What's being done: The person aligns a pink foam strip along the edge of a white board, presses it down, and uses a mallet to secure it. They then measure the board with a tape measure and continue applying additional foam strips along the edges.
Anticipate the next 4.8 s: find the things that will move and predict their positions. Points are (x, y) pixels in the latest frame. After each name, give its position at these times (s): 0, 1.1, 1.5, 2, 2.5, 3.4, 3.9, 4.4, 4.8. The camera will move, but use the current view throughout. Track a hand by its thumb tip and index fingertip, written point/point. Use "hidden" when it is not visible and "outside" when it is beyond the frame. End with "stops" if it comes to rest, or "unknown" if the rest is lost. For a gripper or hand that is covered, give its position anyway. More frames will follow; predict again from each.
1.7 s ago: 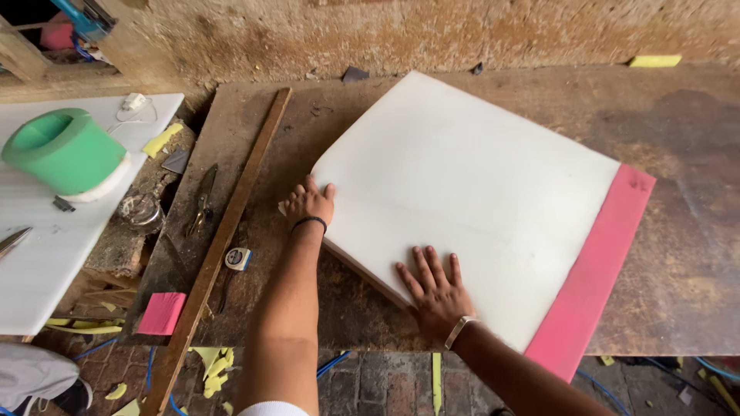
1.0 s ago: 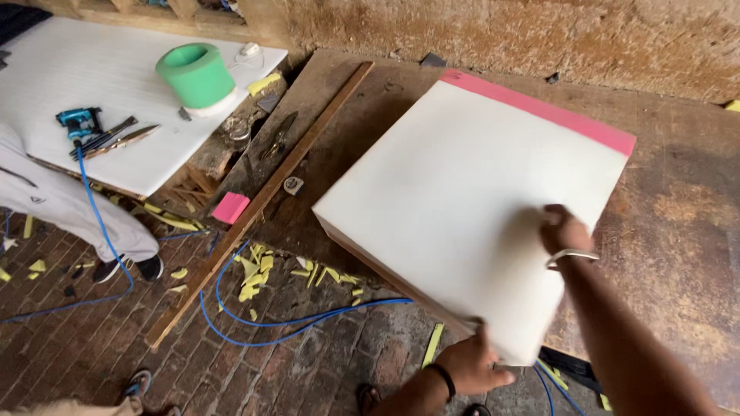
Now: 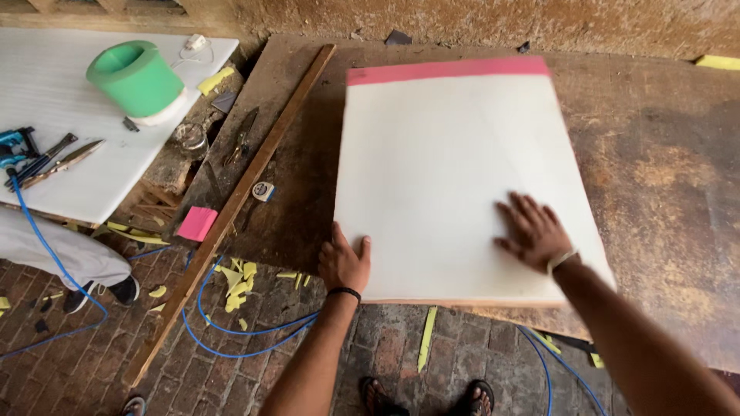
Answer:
white foam cushion with pink edge: (457, 183) (435, 172) (440, 166) (440, 166) (440, 166) (440, 166) (440, 166) (455, 183) (466, 187)
left hand: (367, 242)/(333, 224) (466, 259)/(429, 216) (501, 267)/(481, 226) (489, 247)/(476, 213) (489, 265)/(478, 229) (375, 101)/(359, 82) (378, 101)/(361, 83) (352, 175)/(337, 182) (348, 202)/(340, 215)
right hand: (491, 237)/(497, 198) (482, 240)/(496, 202) (515, 257)/(536, 215) (502, 263)/(523, 207) (509, 258)/(517, 215) (471, 96)/(488, 72) (472, 93)/(491, 73) (526, 130)/(533, 141) (530, 138)/(528, 146)

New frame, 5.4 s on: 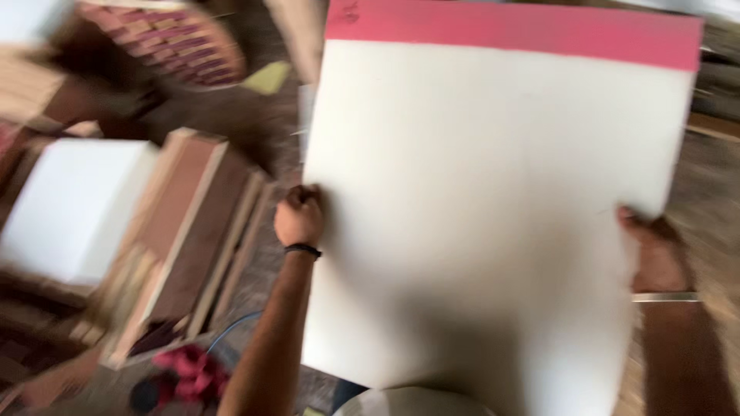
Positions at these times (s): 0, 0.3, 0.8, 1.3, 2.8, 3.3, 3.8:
white foam cushion with pink edge: (486, 196) (350, 204) (193, 223) (92, 200) outside outside outside
left hand: (312, 187)/(311, 192) (205, 265)/(216, 277) (89, 341)/(113, 351) (56, 338)/(79, 342) outside/(16, 208) (9, 232)/(24, 224) (92, 224)/(102, 228)
right hand: (616, 212)/(622, 203) (449, 128)/(451, 118) (251, 121)/(255, 127) (114, 113)/(131, 128) outside outside (5, 176)/(17, 185)

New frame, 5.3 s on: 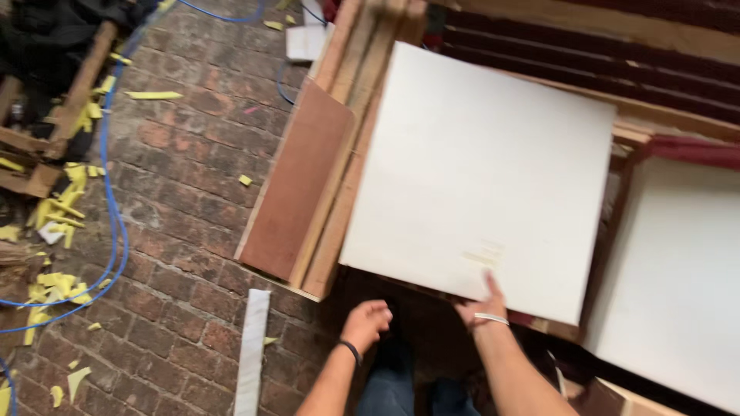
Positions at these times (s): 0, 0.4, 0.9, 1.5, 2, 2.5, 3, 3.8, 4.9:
white foam block with printed logo: (483, 179) (489, 217) (429, 185) (5, 363) outside outside outside outside outside
left hand: (388, 313)/(385, 304) (356, 382)/(351, 372) outside outside outside outside outside outside outside
right hand: (488, 271)/(474, 272) (532, 270)/(509, 274) (473, 258)/(455, 245) (132, 364)/(145, 330) outside/(1, 185) outside outside/(8, 68) outside outside

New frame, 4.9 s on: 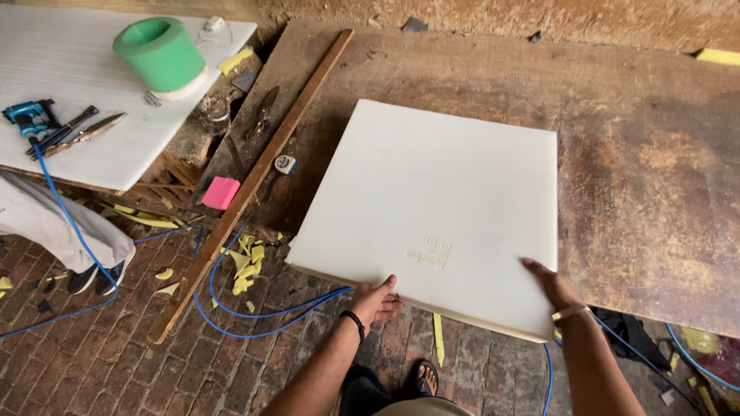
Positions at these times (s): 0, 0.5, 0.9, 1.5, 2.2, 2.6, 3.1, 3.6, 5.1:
white foam block with printed logo: (445, 210) (459, 184) (464, 184) (455, 192) stops
blue and silver tape measure: (284, 164) (284, 164) (284, 164) (284, 164) (310, 169) (389, 239) (337, 222) (320, 218) hidden
left hand: (393, 278)/(396, 286) (365, 249)/(358, 237) (365, 264)/(362, 263) (305, 225)/(299, 219) (313, 183)/(313, 165) (390, 255)/(401, 225) (346, 230)/(346, 227) (328, 225)/(329, 221) (333, 209)/(324, 192)
right hand: (524, 264)/(534, 276) (424, 288)/(417, 298) (482, 263)/(465, 287) (396, 250)/(390, 256) (391, 228)/(386, 240) (404, 240)/(400, 245) (558, 287)/(561, 284) (557, 294)/(562, 296) (415, 290)/(417, 256)

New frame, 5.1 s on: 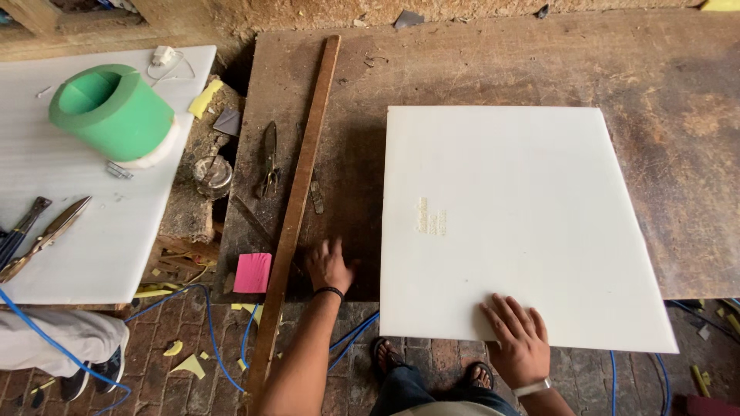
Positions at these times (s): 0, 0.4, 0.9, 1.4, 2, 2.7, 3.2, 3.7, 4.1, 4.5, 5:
white foam block with printed logo: (509, 222) (507, 223) (510, 227) (493, 206) stops
long pink foam strip: outside outside outside outside outside outside outside outside outside (683, 246) (553, 221)
left hand: (355, 257)/(339, 239) (384, 294)/(373, 287) (397, 321)/(369, 322) outside/(538, 393) outside outside outside outside outside outside outside
right hand: (483, 335)/(478, 298) (594, 290)/(634, 285) (617, 288)/(632, 286) (596, 382)/(572, 366) outside outside outside outside outside outside (570, 302)/(552, 249)

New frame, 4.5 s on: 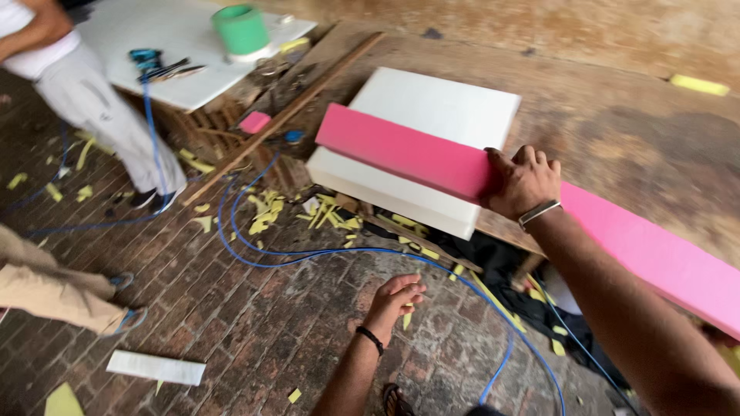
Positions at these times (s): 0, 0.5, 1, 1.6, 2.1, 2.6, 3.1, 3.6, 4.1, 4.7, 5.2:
blue and silver tape measure: (294, 136) (294, 136) (294, 136) (294, 136) (294, 136) (294, 136) (294, 136) (285, 120) (279, 105) stops
long pink foam strip: (538, 202) (464, 172) (470, 178) (502, 190) (503, 199) (483, 202) (443, 205) stops
long wooden straightedge: (287, 116) (287, 116) (287, 116) (287, 116) (287, 116) (287, 116) (287, 116) (302, 93) (308, 76) (311, 81) (312, 87)
long-bladed knife: (269, 99) (269, 99) (269, 99) (269, 99) (269, 99) (269, 99) (269, 99) (269, 99) (286, 119) (274, 143) (282, 129)
left hand: (414, 285)/(417, 276) (350, 224)/(353, 222) (327, 138)/(317, 137) (326, 135)/(325, 147) (324, 131)/(324, 140) (326, 140)/(325, 146) (278, 150)/(275, 149) (254, 154)/(248, 143) (250, 143)/(249, 136) (258, 146)/(256, 138) (262, 155)/(259, 146)
right hand: (482, 201)/(491, 152) (422, 178)/(428, 148) (433, 185)/(457, 140) (535, 196)/(535, 212) (518, 192)/(515, 198) (455, 172)/(464, 162) (305, 121)/(309, 117) (283, 128)/(289, 125) (293, 154)/(305, 150) (274, 159)/(274, 166) (294, 155)/(294, 161)

